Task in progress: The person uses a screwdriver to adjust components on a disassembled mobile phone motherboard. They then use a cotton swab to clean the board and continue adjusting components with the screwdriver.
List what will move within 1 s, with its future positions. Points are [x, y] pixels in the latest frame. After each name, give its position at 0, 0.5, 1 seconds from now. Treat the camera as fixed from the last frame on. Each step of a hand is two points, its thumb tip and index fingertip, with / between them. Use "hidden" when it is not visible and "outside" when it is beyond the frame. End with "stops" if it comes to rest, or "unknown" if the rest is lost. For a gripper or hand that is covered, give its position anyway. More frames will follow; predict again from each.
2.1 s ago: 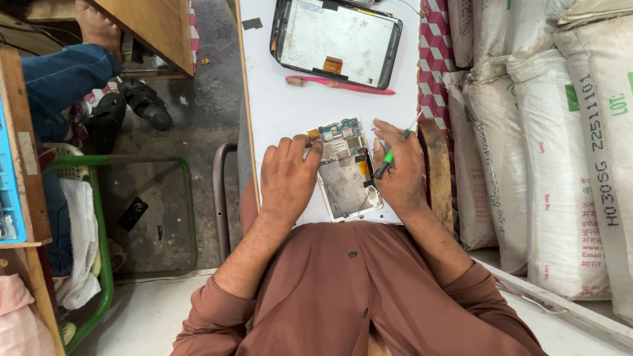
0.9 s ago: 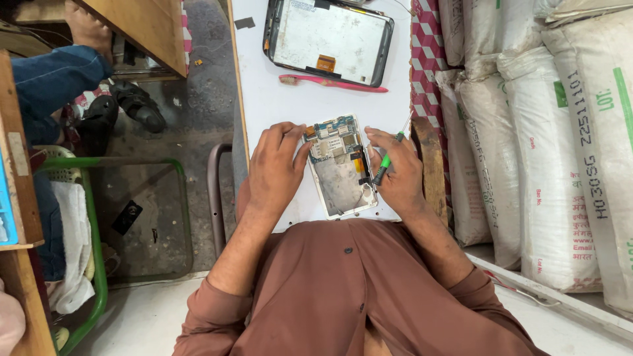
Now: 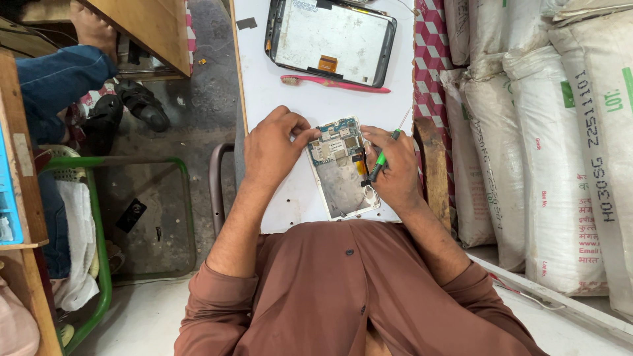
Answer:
left hand: [315, 131]/[303, 132] [298, 125]/[293, 127] [303, 132]/[300, 134]

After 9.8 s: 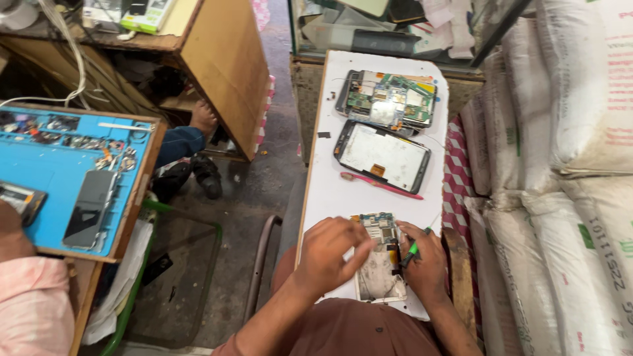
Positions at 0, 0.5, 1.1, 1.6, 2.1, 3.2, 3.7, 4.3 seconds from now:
left hand: [374, 244]/[362, 244] [357, 224]/[353, 210] [359, 225]/[357, 210] [360, 227]/[357, 213] [361, 229]/[358, 214] [361, 228]/[358, 215] [360, 226]/[357, 214] [365, 235]/[358, 222]

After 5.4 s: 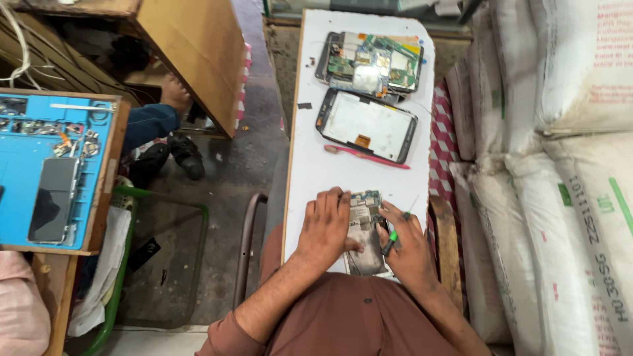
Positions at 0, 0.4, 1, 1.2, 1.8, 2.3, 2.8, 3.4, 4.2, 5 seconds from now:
green and black screwdriver: [395, 235] [397, 235] [401, 229] [409, 220] [398, 195] [396, 195] [405, 210] [390, 201] [384, 219] [393, 217]
opened white phone with exposed motherboard: [366, 234] [362, 231] [361, 228] [364, 224] [353, 213] [353, 212] [349, 209] [344, 223] [352, 221] [357, 217]
left hand: [359, 250]/[346, 192] [366, 227]/[347, 190] [349, 204]/[342, 187] [344, 206]/[345, 189] [344, 196]/[344, 183] [343, 193]/[344, 183] [339, 190]/[339, 177] [331, 204]/[329, 193] [345, 200]/[323, 183] [335, 202]/[320, 180]
right hand: [379, 230]/[381, 210] [381, 230]/[384, 212] [379, 227]/[385, 209] [382, 217]/[392, 205] [377, 191]/[379, 181] [374, 188]/[377, 180] [384, 201]/[387, 187] [378, 192]/[372, 183] [369, 215]/[371, 198] [375, 209]/[379, 195]

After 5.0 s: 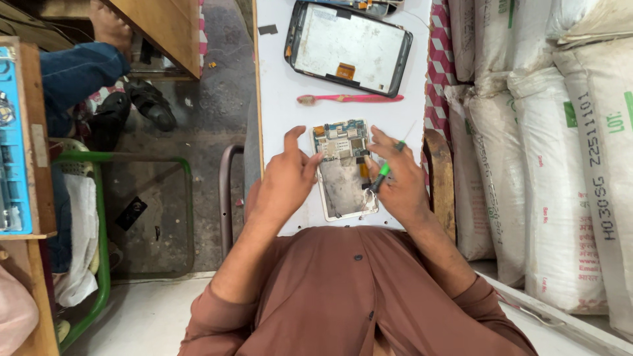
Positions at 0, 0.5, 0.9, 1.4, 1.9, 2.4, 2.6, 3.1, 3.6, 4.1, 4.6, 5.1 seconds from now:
green and black screwdriver: [386, 168] [453, 173] [410, 175] [405, 172] [423, 161] [410, 149] [407, 150] [408, 144] [410, 146] [408, 147] [411, 145] [412, 141]
left hand: [318, 156]/[299, 130] [324, 214]/[303, 149] [328, 219]/[309, 144] [344, 214]/[339, 154] [347, 182]/[343, 149] [344, 176]/[343, 152] [341, 177]/[341, 153] [339, 172]/[331, 142] [340, 174]/[331, 145] [338, 174]/[330, 147] [302, 176]/[292, 158] [75, 213]/[69, 216]
right hand: [365, 160]/[368, 144] [468, 168]/[436, 154] [395, 170]/[387, 153] [388, 165]/[384, 150] [415, 149]/[395, 139] [394, 140]/[395, 129] [393, 139]/[394, 130] [392, 133]/[395, 128] [395, 136]/[398, 127] [393, 136]/[395, 127] [394, 134]/[397, 125] [394, 131]/[397, 125]

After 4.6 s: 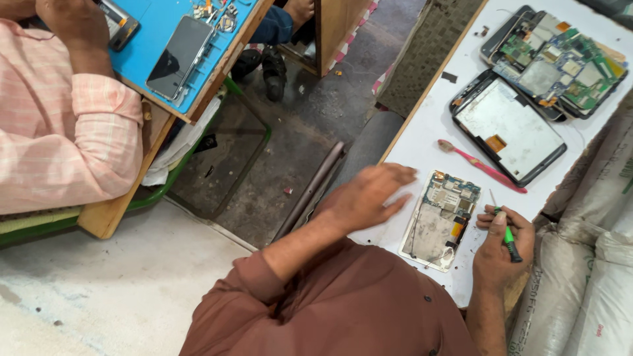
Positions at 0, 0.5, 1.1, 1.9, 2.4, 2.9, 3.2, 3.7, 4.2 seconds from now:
green and black screwdriver: [506, 234] [509, 231] [507, 231] [506, 229] [509, 235] [503, 235] [499, 238] [497, 242] [494, 245]
left hand: [408, 197]/[413, 178] [231, 108]/[227, 107] [205, 74]/[202, 70] [203, 67]/[202, 63] [203, 60]/[202, 65] [221, 47]/[218, 49] [416, 188]/[417, 181] [449, 197]/[443, 187] [439, 193]/[446, 187]
right hand: [499, 216]/[503, 211] [500, 214]/[503, 211] [499, 214]/[505, 208] [498, 212]/[502, 206] [500, 217]/[504, 211] [496, 218]/[499, 211] [492, 222]/[495, 215] [488, 226]/[495, 218] [479, 228]/[483, 219]

